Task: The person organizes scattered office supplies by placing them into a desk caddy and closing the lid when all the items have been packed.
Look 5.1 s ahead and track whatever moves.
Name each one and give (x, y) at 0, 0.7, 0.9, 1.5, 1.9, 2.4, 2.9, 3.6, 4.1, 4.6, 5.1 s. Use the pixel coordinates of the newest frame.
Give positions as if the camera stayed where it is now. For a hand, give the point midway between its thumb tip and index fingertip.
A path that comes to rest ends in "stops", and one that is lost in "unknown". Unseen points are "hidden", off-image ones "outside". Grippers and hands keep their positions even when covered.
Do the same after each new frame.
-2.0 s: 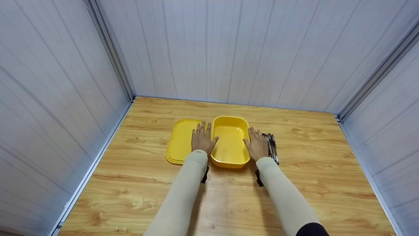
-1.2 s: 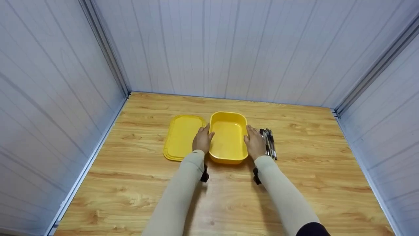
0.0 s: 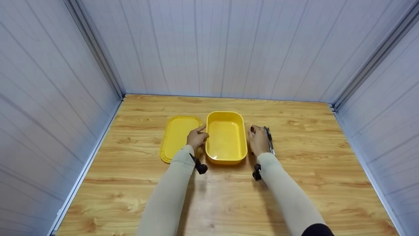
white marker with black cap and printed label: hidden (252, 137) (252, 138) (253, 136) (254, 133) (253, 131) (250, 130) (245, 129) (241, 129) (233, 129) (224, 132)
right hand: (248, 127) (248, 137) (249, 137) (249, 136) (251, 133) (250, 129) (249, 128) (244, 128) (240, 128) (232, 128) (223, 131)

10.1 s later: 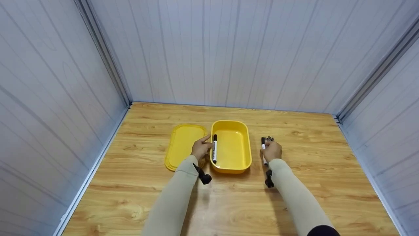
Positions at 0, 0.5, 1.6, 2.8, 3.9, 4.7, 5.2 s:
white marker with black cap: (264, 151) (263, 150) (258, 145) (249, 143) (236, 139) (225, 144) (221, 149)
right hand: (261, 146) (260, 145) (255, 139) (247, 138) (234, 134) (224, 139) (219, 144)

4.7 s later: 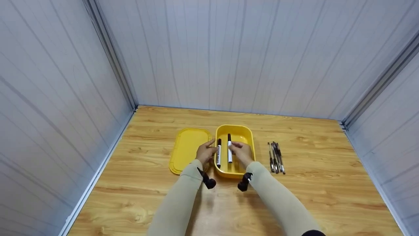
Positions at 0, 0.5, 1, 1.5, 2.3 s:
white marker with black cap: (230, 148) (226, 154) stops
right hand: (228, 143) (224, 148) (222, 150) (221, 151) (228, 142)

